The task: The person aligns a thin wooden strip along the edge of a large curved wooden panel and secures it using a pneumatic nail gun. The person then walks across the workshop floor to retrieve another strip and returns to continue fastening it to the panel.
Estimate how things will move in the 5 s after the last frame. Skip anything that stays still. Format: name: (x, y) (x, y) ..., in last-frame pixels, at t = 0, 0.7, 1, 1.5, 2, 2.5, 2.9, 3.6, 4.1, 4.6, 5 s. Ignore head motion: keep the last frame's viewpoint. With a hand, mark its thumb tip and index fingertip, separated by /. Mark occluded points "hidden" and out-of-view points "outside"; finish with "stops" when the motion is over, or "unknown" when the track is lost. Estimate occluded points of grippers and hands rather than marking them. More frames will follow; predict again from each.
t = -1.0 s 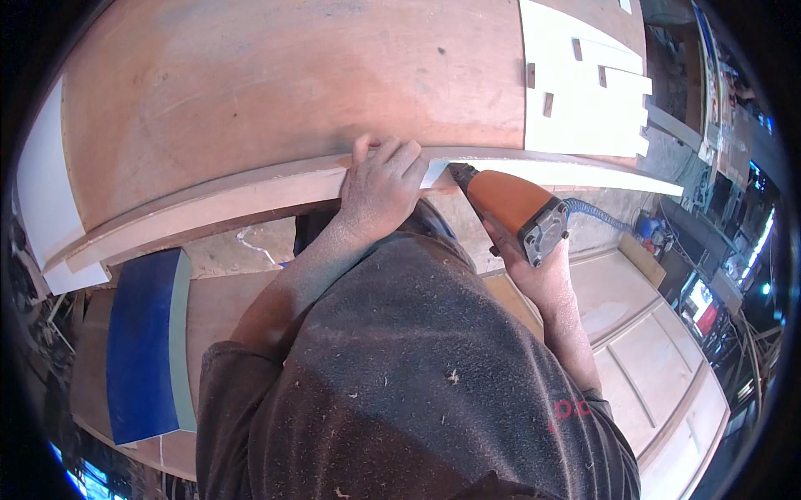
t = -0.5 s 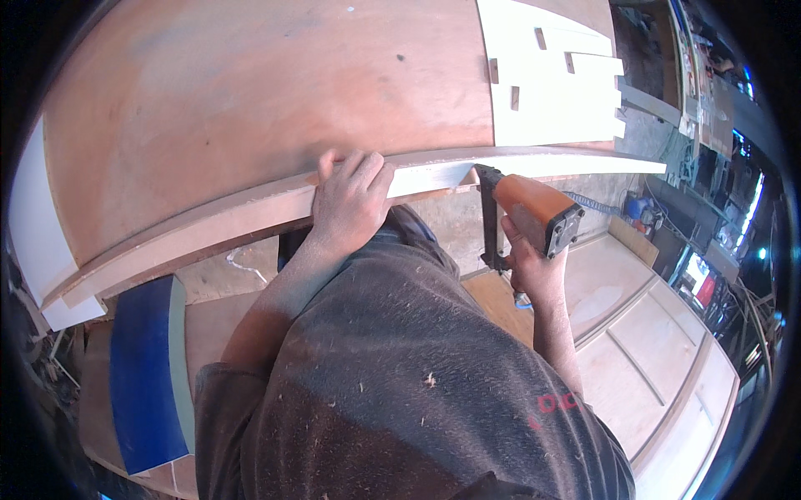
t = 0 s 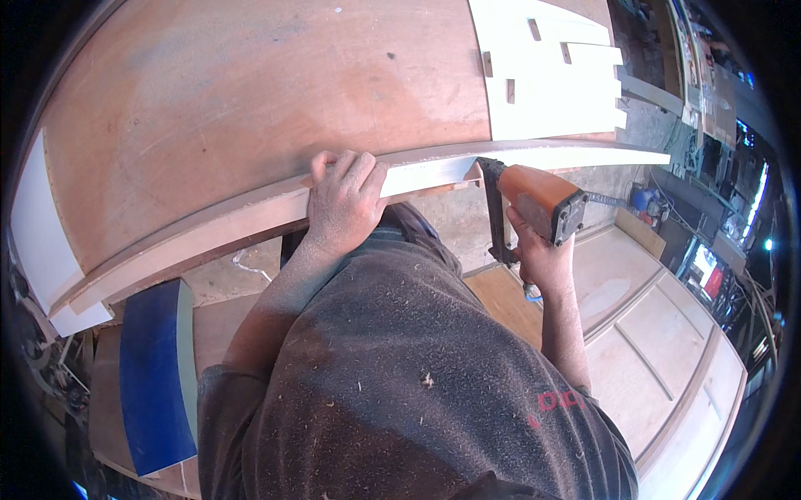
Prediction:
orange pneumatic nail gun: (536, 200) (525, 197) (528, 196) (493, 209) (438, 212) (437, 213) (419, 218) (386, 220) (387, 214) (370, 218) (370, 221)
left hand: (385, 189)/(383, 169) (383, 191)/(385, 164) (295, 221)/(281, 185) (281, 224)/(270, 195) (282, 224)/(272, 198) (283, 224)/(274, 195) (284, 224)/(274, 194) (284, 220)/(279, 192) (291, 216)/(282, 191) (295, 217)/(283, 187) (200, 243)/(184, 220)
right hand: (511, 211)/(525, 195) (502, 212)/(514, 191) (504, 212)/(515, 193) (467, 228)/(480, 208) (413, 234)/(426, 205) (412, 231)/(428, 206) (395, 239)/(408, 211) (373, 250)/(377, 223) (379, 254)/(384, 225) (367, 258)/(368, 226) (357, 250)/(362, 228)

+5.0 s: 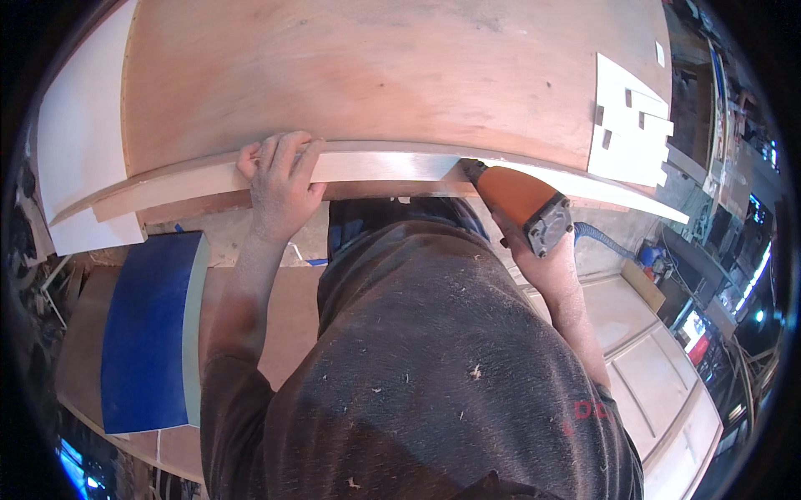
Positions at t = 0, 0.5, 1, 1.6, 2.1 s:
orange pneumatic nail gun: (521, 204) (521, 206) (481, 203) (484, 198) (462, 194)
right hand: (503, 225)/(509, 208) (496, 226)/(506, 204) (467, 228)/(471, 205) (475, 235)/(476, 201) (464, 236)/(477, 198)

